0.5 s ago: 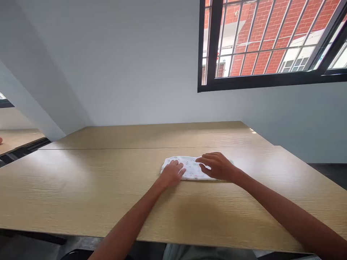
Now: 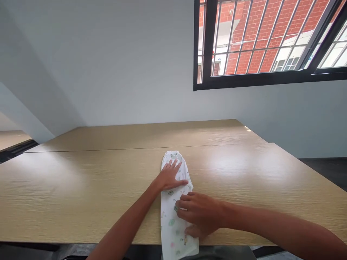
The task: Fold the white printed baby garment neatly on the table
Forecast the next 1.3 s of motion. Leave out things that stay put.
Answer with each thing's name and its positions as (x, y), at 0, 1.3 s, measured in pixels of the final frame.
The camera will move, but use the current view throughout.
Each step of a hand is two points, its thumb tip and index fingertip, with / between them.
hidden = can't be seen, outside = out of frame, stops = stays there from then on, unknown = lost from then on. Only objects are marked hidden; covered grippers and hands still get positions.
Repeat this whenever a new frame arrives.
white printed baby pants: (177, 201) (204, 196)
left hand: (187, 181)/(182, 163) (204, 190)/(205, 186)
right hand: (188, 235)/(183, 217) (204, 172)/(200, 170)

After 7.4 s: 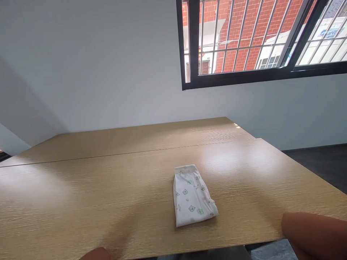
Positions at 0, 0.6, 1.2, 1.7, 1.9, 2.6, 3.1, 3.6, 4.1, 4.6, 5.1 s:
white printed baby pants: (194, 196) (194, 196) (193, 198) (193, 198) (194, 198) (195, 183) (192, 181) (191, 186) (190, 176) (192, 176) (191, 183)

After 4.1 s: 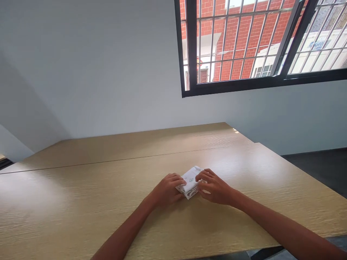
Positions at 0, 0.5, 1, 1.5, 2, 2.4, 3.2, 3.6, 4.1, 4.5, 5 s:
white printed baby pants: (191, 181) (193, 181) (192, 188) (184, 191) (165, 142) (193, 191) (193, 182) (189, 194) (185, 194) (187, 195) (185, 190)
left hand: (186, 196)/(189, 186) (184, 189)/(190, 190) (187, 195)/(188, 193) (171, 173)/(170, 174) (131, 163)/(131, 162) (138, 163)/(139, 161) (165, 192)/(165, 191) (180, 186)/(182, 181) (176, 181)/(168, 164) (180, 205)/(180, 173) (171, 196)/(174, 174)
right hand: (200, 188)/(199, 190) (195, 191)/(193, 194) (196, 193)/(200, 199) (172, 205)/(172, 201) (182, 156)/(188, 121) (224, 190)/(210, 171) (209, 192)/(200, 168) (213, 201)/(200, 171) (219, 206)/(201, 173) (222, 207)/(202, 174) (216, 186)/(207, 170)

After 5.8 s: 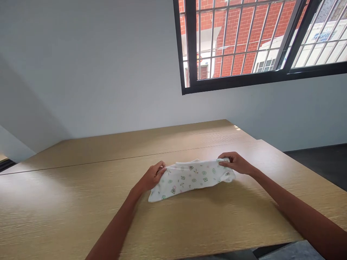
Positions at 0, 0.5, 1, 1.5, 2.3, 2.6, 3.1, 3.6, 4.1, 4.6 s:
white printed baby pants: (191, 178) (188, 184) (193, 187) (197, 208) (198, 210) (199, 211) (200, 200) (200, 206) (200, 204) (201, 197)
left hand: (166, 168)/(164, 173) (169, 176)/(168, 176) (186, 183)/(185, 174) (197, 226)/(202, 183) (194, 213)/(192, 200) (191, 201)/(189, 201) (181, 175)/(181, 174) (192, 203)/(188, 203) (195, 217)/(195, 191) (188, 184)/(186, 187)
right hand: (220, 163)/(219, 164) (217, 170)/(217, 167) (240, 232)/(218, 206) (203, 216)/(189, 191) (206, 216)/(194, 192) (205, 203)/(204, 202) (208, 174)/(207, 171) (206, 210)/(199, 194) (210, 211)/(201, 191) (207, 176)/(207, 183)

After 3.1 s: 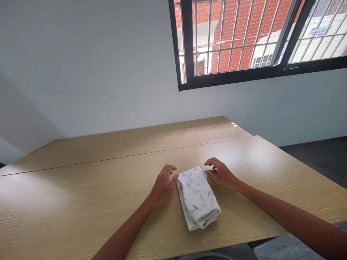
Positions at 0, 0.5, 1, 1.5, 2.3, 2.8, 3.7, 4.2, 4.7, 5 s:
white printed baby pants: (197, 197) (197, 203) (197, 202) (198, 194) (199, 203) (195, 193) (191, 196) (158, 161) (185, 183) (190, 178)
left hand: (178, 173)/(178, 172) (189, 201)/(185, 201) (193, 214)/(193, 189) (185, 182)/(183, 185) (192, 219)/(197, 197) (193, 209)/(193, 194) (179, 188)/(185, 186) (138, 165)/(137, 163) (127, 165)/(127, 165) (168, 173)/(171, 170)
right hand: (205, 171)/(205, 168) (203, 207)/(196, 191) (207, 207)/(198, 188) (204, 174)/(204, 180) (210, 202)/(203, 198) (206, 189)/(200, 192) (197, 192)/(193, 196) (174, 169)/(161, 135) (220, 183)/(208, 163) (215, 161)/(216, 162)

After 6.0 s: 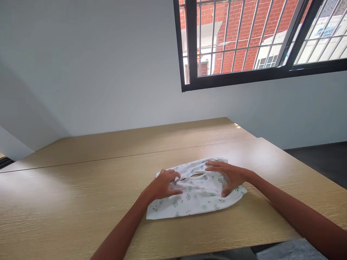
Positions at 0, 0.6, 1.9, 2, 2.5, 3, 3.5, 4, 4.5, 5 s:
white printed baby pants: (195, 188) (194, 186) (194, 186) (193, 186) (190, 183) (189, 177) (188, 169) (188, 171) (190, 173) (193, 173)
left hand: (180, 191)/(181, 179) (157, 164)/(162, 164) (180, 195)/(181, 169) unknown
right hand: (225, 198)/(206, 169) (217, 189)/(205, 169) (220, 191)/(205, 164) unknown

